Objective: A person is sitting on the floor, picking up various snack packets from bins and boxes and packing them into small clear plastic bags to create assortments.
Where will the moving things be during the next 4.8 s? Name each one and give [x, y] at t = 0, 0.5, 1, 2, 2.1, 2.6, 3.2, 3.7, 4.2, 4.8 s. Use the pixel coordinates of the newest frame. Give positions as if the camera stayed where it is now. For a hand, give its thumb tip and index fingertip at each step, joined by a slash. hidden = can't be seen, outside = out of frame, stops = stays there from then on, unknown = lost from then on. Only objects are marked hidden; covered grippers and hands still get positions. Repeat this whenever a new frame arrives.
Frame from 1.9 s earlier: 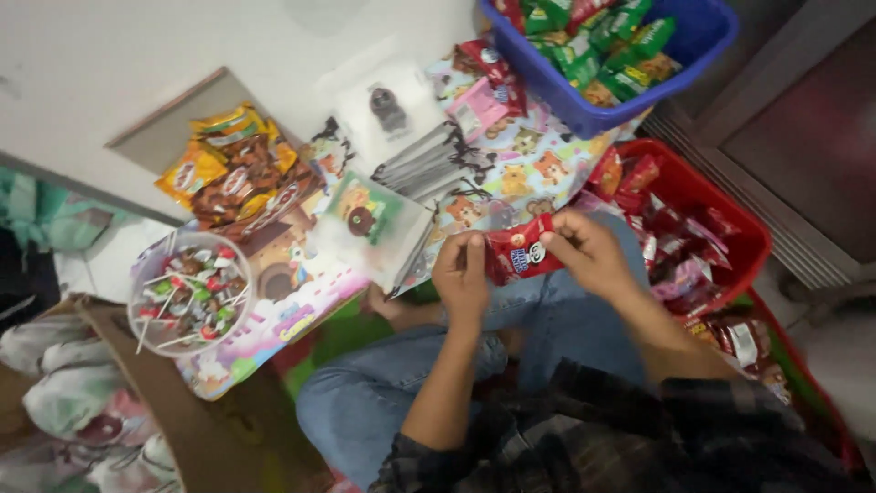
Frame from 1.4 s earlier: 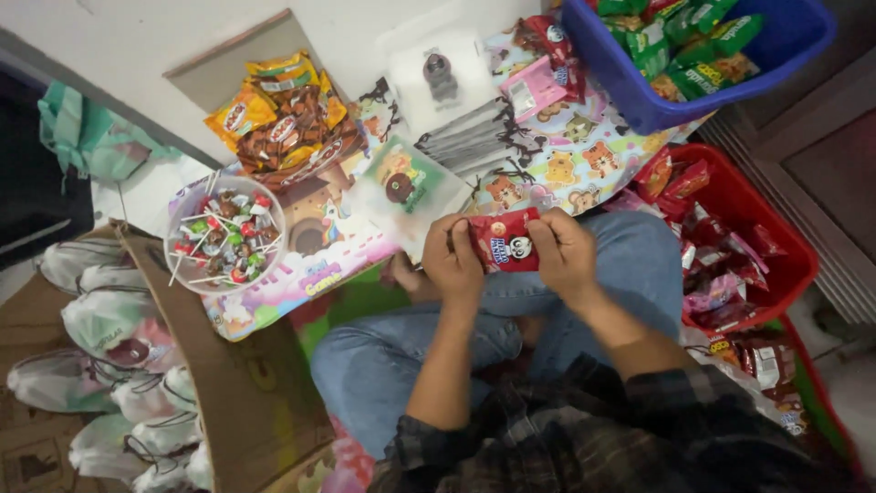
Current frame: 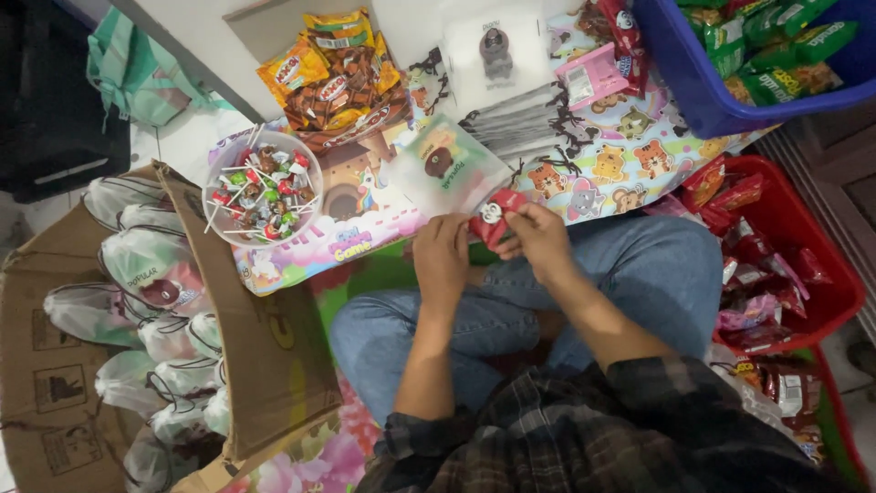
red Hello Panda snack packet: [495, 219] [449, 186] [440, 184] hidden hidden hidden hidden hidden hidden hidden
translucent drawstring bag with bear print: [449, 170] [448, 172] [443, 172] [442, 176] [441, 176] [424, 166] [413, 170] [405, 166] [392, 166] [392, 166]
small brown snack packet: hidden hidden hidden hidden hidden hidden hidden hidden [359, 66] [376, 111]
left hand: [464, 226]/[467, 218] [463, 222]/[466, 218] [459, 223]/[464, 219] [419, 175]/[419, 160] [417, 174]/[418, 158] [411, 201]/[408, 167] [373, 201]/[378, 176] [418, 187]/[412, 168] [383, 187]/[376, 172] [352, 191]/[345, 172]
right hand: [510, 215]/[507, 219] [465, 195]/[461, 201] [453, 193]/[454, 193] [453, 200]/[460, 187] [445, 197]/[452, 182] [451, 211]/[450, 206] [434, 222]/[441, 232] [430, 240]/[429, 239] [359, 72]/[354, 52] [401, 112]/[411, 114]

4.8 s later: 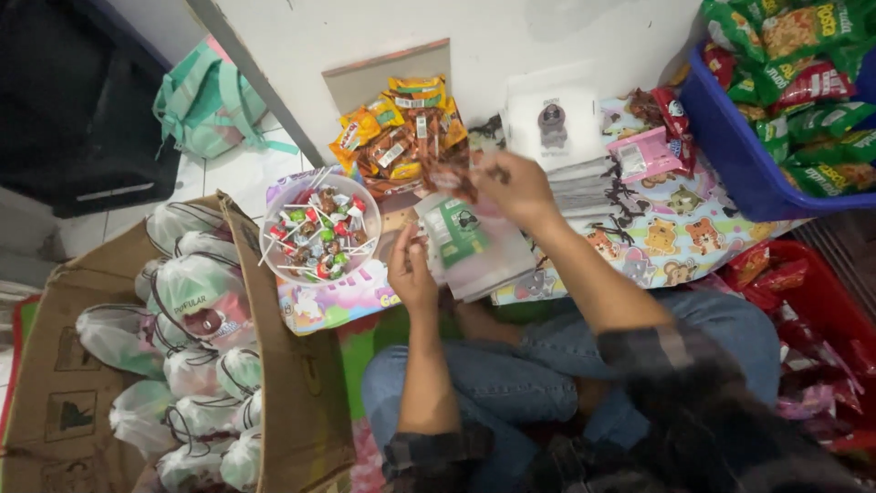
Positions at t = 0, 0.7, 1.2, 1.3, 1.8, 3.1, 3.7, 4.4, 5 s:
translucent drawstring bag with bear print: [474, 242] [474, 242] [474, 242] [474, 242] [490, 222] [482, 219] [482, 219] [480, 220] [470, 225]
small brown snack packet: [449, 173] [480, 263] [507, 270] [535, 283] [536, 297] [506, 221] [498, 209] [494, 203] [480, 195]
left hand: [414, 244]/[409, 226] [448, 240]/[453, 247] [482, 257]/[476, 249] [495, 274]/[484, 250] [502, 282]/[511, 238] [508, 274]/[521, 239] [508, 276]/[519, 239] [509, 272]/[520, 240] [467, 259]/[460, 219]
right hand: [473, 176]/[480, 179] [508, 260]/[509, 264] [539, 277]/[536, 277] [565, 290]/[563, 285] [561, 307]/[557, 306] [514, 264]/[508, 246] [510, 256]/[506, 242] [503, 263]/[504, 251] [504, 288]/[507, 291]

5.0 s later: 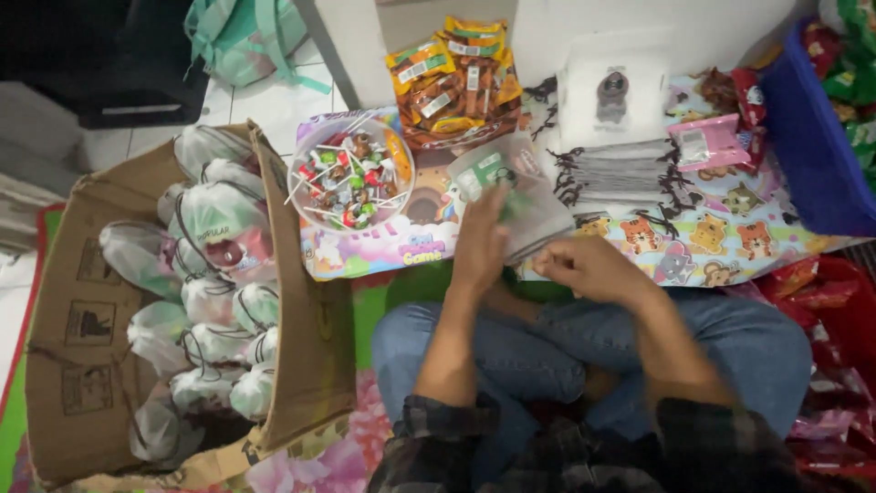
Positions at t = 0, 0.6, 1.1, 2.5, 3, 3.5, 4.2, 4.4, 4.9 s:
red lollipop: hidden hidden [350, 217] [536, 246] [554, 267] [535, 200] [517, 195] [513, 189] [506, 180]
left hand: [507, 229]/[505, 185] [413, 214]/[422, 196] [417, 210]/[428, 191] [527, 237]/[527, 223] [538, 256]/[528, 196] [524, 247]/[545, 207] stops
right hand: [541, 264]/[543, 268] [358, 218]/[349, 210] [351, 220]/[348, 217] [556, 262]/[553, 259] [569, 290]/[569, 284] [552, 244]/[543, 241] [537, 227]/[523, 231] [531, 225]/[518, 227] [523, 217]/[513, 217]

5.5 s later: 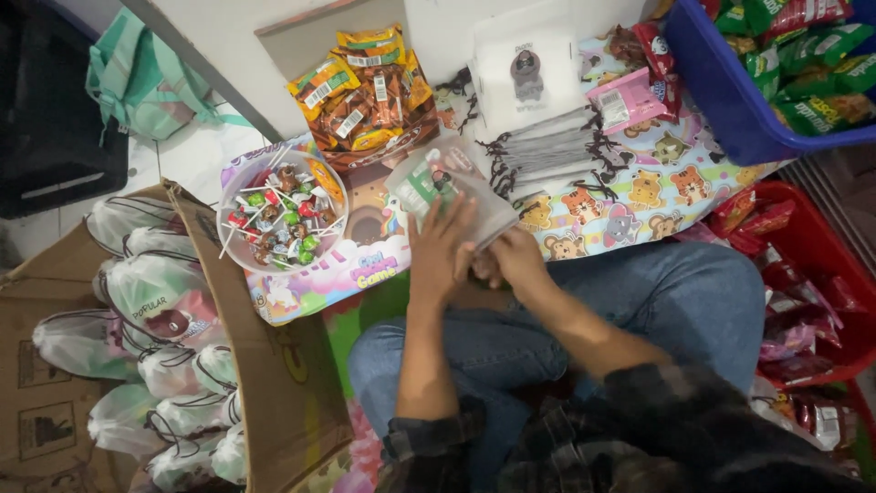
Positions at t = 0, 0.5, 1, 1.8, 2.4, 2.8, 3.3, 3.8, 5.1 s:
translucent drawstring bag with bear print: [452, 193] [452, 205] [464, 218] [507, 253] [482, 231] [474, 235] [483, 224] [504, 239] [258, 283]
left hand: [477, 244]/[475, 198] [437, 270]/[459, 219] [431, 239]/[441, 219] [451, 227]/[455, 224] [415, 207]/[435, 194] [364, 208]/[387, 194] [318, 211]/[345, 210] [503, 222]/[481, 202] [281, 319]/[175, 248]
right hand: [482, 237]/[474, 234] [520, 230]/[513, 222] [524, 267]/[523, 183] [534, 223]/[549, 220] [540, 195]/[538, 186] [561, 179]/[564, 168] [617, 159]/[622, 146] [536, 271]/[536, 182] [460, 266]/[443, 210]

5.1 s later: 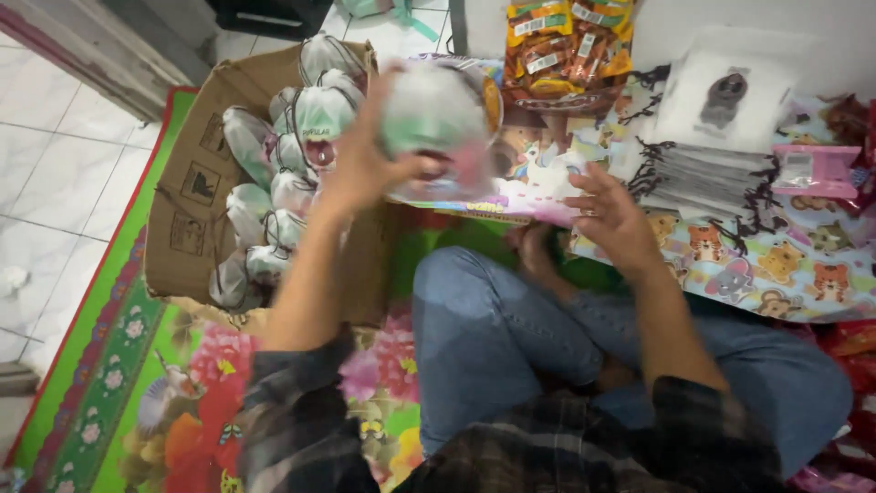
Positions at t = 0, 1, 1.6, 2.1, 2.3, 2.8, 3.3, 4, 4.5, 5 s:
translucent drawstring bag with bear print: [435, 131] [328, 185] stops
translucent drawstring bag with bear print: [721, 110] [721, 110] [730, 111] [740, 118] [691, 168] [643, 191] [628, 180] [629, 182] [616, 173] [633, 174]
left hand: [438, 167]/[405, 66] [315, 181]/[281, 139] [589, 146]/[598, 118] [588, 195]/[596, 184] [589, 200]/[597, 183] [632, 248]/[632, 227] [616, 224]/[617, 220] [625, 232]/[625, 229] [608, 215]/[607, 212] [611, 203]/[619, 193]
right hand: [578, 220]/[590, 167] [657, 229]/[670, 196] [717, 160]/[722, 147] [773, 151]/[777, 143] [733, 206]/[724, 209] [656, 244]/[658, 251] [648, 252]/[666, 255] [591, 259]/[591, 264] [585, 247]/[584, 246] outside

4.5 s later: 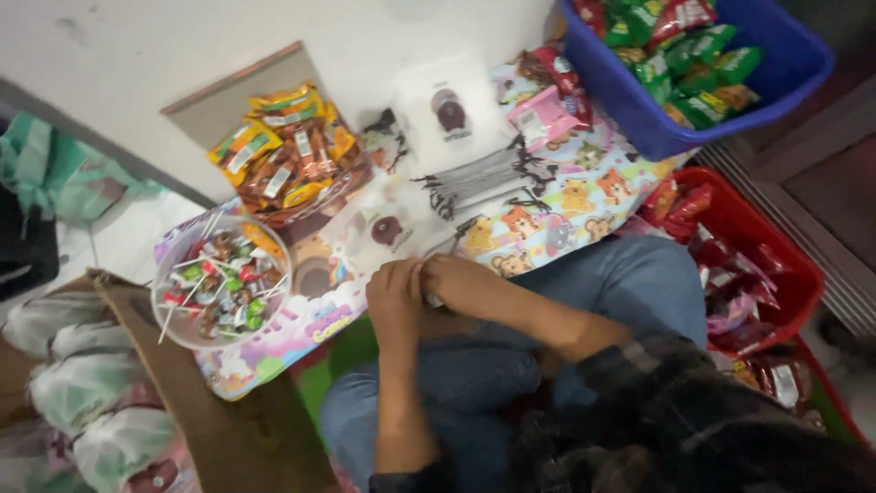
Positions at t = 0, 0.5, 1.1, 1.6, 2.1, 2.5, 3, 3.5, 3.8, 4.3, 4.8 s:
green Garuda Rosta snack packet: hidden hidden [699, 67] [534, 191] [444, 251] [466, 220] [426, 265] [456, 269] [497, 244] [478, 270] [474, 252]
left hand: [419, 265]/[416, 263] [410, 258]/[411, 244] [381, 261]/[383, 247] [409, 261]/[410, 254] [417, 260]/[405, 254] [360, 253]/[370, 256] [382, 255]/[385, 252] [420, 264]/[411, 255] [425, 284]/[416, 272] [429, 273]/[429, 267] [425, 271]/[427, 262]
right hand: [427, 296]/[428, 294] [668, 77]/[662, 66] [679, 75]/[678, 61] [564, 180]/[572, 148] [476, 230]/[478, 218] [495, 209]/[497, 202] [457, 257]/[456, 233] [483, 262]/[487, 262] [527, 242]/[532, 243] [504, 265]/[504, 263] [496, 248]/[498, 248]

